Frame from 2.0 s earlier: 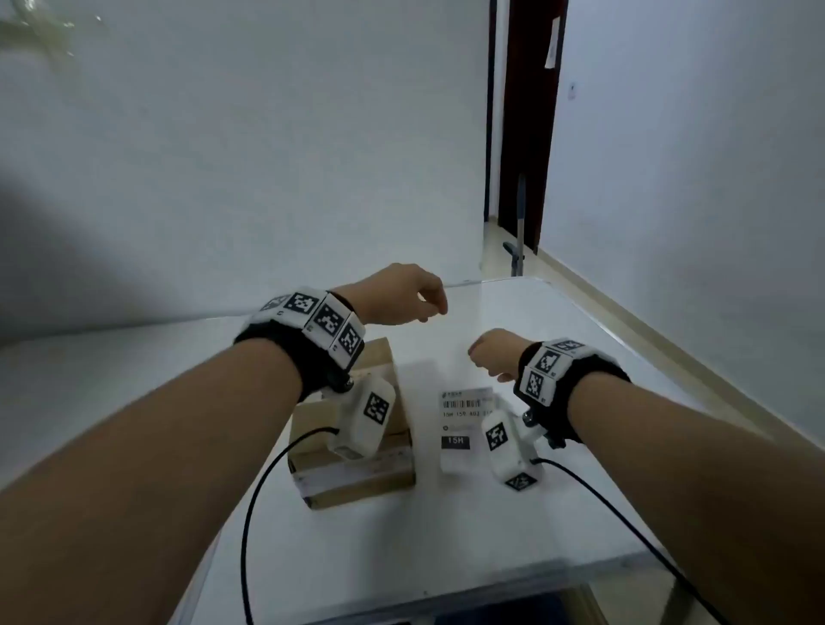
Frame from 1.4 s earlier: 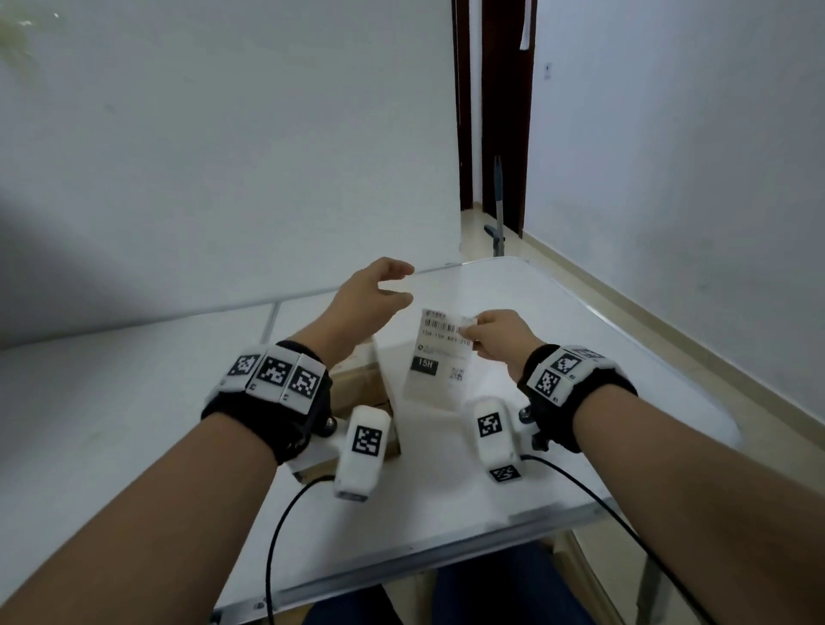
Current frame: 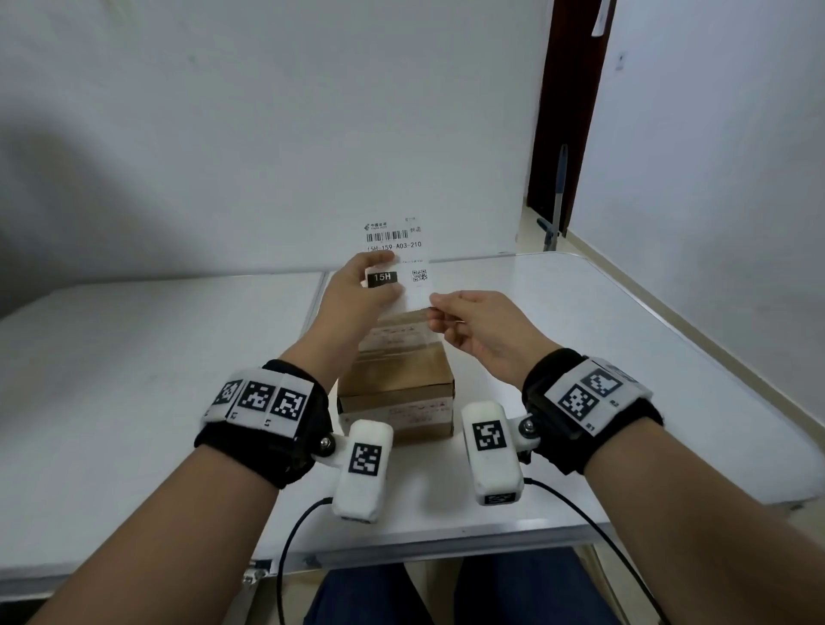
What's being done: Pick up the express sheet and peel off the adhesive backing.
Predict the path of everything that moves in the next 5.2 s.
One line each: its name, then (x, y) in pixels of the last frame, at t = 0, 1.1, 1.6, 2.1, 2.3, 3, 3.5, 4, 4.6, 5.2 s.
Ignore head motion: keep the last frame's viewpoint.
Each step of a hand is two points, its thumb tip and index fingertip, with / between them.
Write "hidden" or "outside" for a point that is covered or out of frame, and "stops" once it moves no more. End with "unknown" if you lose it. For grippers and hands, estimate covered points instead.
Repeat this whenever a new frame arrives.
white printed express sheet: (396, 264) (413, 293) (413, 290) (410, 293) (405, 296) (416, 299) (408, 289) (413, 280) (431, 285) (416, 290)
left hand: (398, 285)/(393, 253) (422, 305)/(423, 297) (417, 294)/(417, 297) (402, 278)/(407, 292) (386, 263)/(391, 279) (404, 254)/(404, 261) (392, 258)/(395, 268) (393, 245)/(394, 252) (438, 245)/(426, 285) (403, 275)/(394, 280)
right hand: (432, 296)/(428, 304) (427, 306)/(418, 305) (424, 305)/(414, 307) (421, 308)/(421, 314) (424, 312)/(429, 317) (429, 270)/(429, 294) (423, 288)/(444, 304) (433, 255)/(426, 295) (441, 274)/(425, 289) (441, 289)/(456, 295)

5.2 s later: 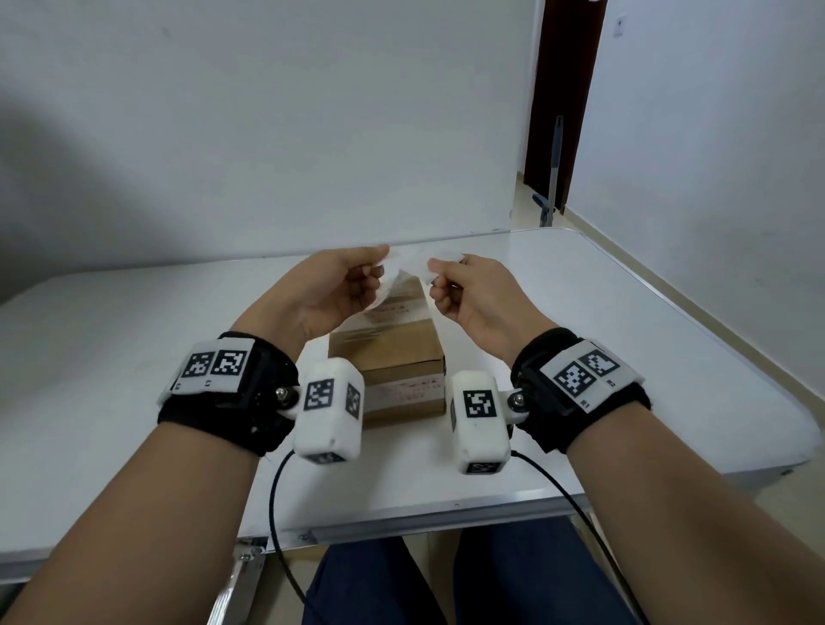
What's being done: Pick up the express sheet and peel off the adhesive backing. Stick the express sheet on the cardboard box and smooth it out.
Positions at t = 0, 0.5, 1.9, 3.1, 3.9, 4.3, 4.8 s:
white printed express sheet: (405, 267) (396, 267) (378, 265) (413, 262) (437, 298) (427, 292) (410, 281)
translucent white backing paper: (427, 267) (416, 271) (444, 290) hidden hidden hidden hidden
left hand: (390, 252)/(381, 256) (386, 234)/(380, 255) (351, 242)/(341, 249) (436, 235)/(421, 246) (445, 305)/(437, 294) (432, 319)/(423, 310) (390, 318)/(406, 307)
right hand: (429, 264)/(444, 270) (409, 274)/(410, 272) (476, 302)/(485, 304) (439, 230)/(424, 234) (444, 286)/(423, 278) (426, 279)/(417, 269) (428, 253)/(422, 258)

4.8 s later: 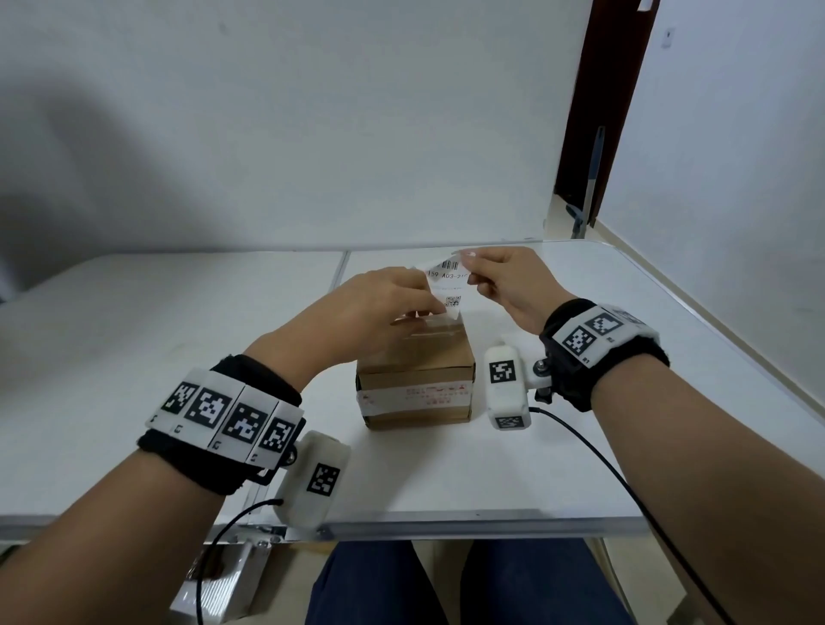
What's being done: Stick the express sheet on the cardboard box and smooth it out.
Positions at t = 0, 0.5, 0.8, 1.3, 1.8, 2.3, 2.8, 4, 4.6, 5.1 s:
white printed express sheet: (445, 285) (444, 292) (435, 308) (421, 306) (424, 309) (423, 312) (427, 313) (424, 314) (423, 320) (422, 320)
left hand: (423, 321)/(439, 311) (439, 322)/(430, 320) (433, 344)/(443, 340) (425, 339)/(429, 340) (429, 340)/(424, 340) (428, 341)/(425, 343) (435, 332)/(426, 343) (424, 329)/(419, 300) (422, 329)/(409, 288) (422, 330)/(404, 287)
right hand: (464, 258)/(457, 263) (460, 274)/(461, 272) (448, 288)/(430, 282) (434, 299)/(421, 278) (438, 303)/(424, 283) (435, 305)/(421, 286) (433, 304)/(421, 286) (439, 308)/(415, 330) (446, 299)/(420, 297) (438, 299)/(418, 295)

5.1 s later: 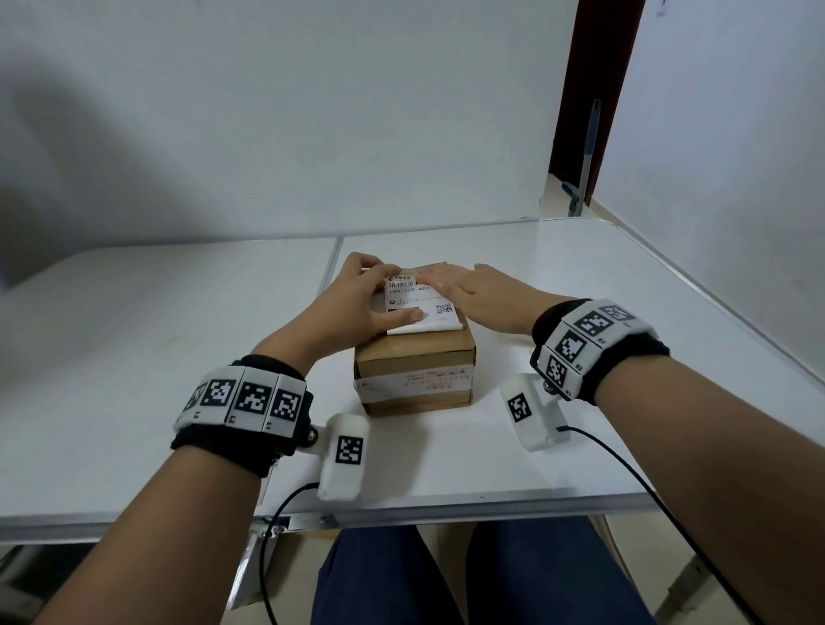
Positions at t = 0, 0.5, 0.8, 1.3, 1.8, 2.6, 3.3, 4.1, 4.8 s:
white printed express sheet: (419, 303) (423, 305) (425, 305) (423, 305) (423, 316) (423, 308) (423, 293) (421, 291) (421, 278)
left hand: (419, 313)/(400, 270) (421, 313)/(399, 273) (421, 317)/(376, 260) (428, 318)/(396, 297) (430, 319)/(397, 295) (421, 309)/(402, 269) (422, 287)/(394, 258) (385, 277)/(389, 261) (387, 264)/(389, 251)
right hand: (435, 281)/(414, 278) (446, 289)/(429, 273) (454, 297)/(444, 279) (422, 288)/(401, 299) (405, 282)/(391, 282) (446, 283)/(424, 278) (452, 269)/(440, 257) (453, 290)/(421, 292) (450, 329)/(440, 288)

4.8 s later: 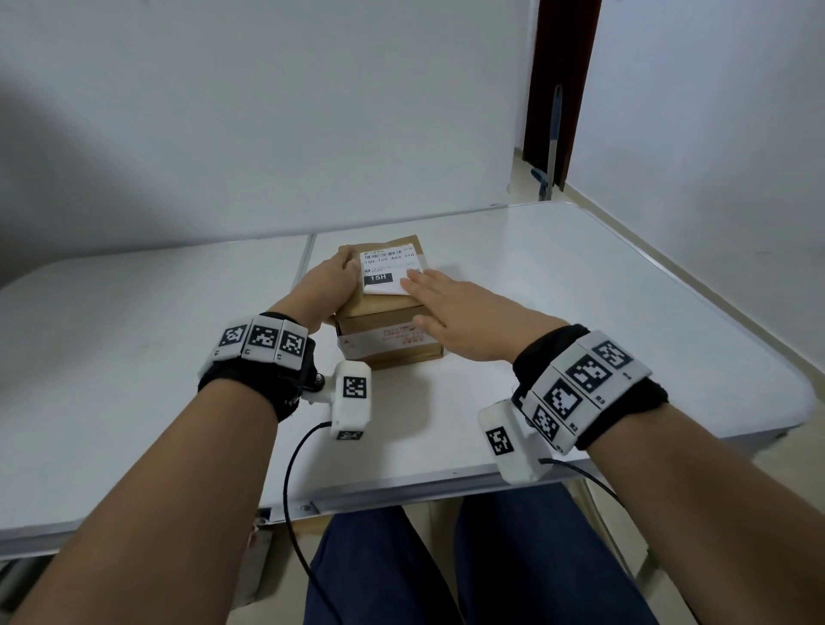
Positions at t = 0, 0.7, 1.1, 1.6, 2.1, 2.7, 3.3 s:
left hand: (355, 257)/(357, 244) (359, 268)/(371, 252) stops
right hand: (417, 316)/(407, 277) (437, 327)/(406, 282) (390, 349)/(404, 258) (356, 366)/(359, 273) (358, 358)/(354, 285) (405, 342)/(386, 290) (456, 309)/(448, 261)

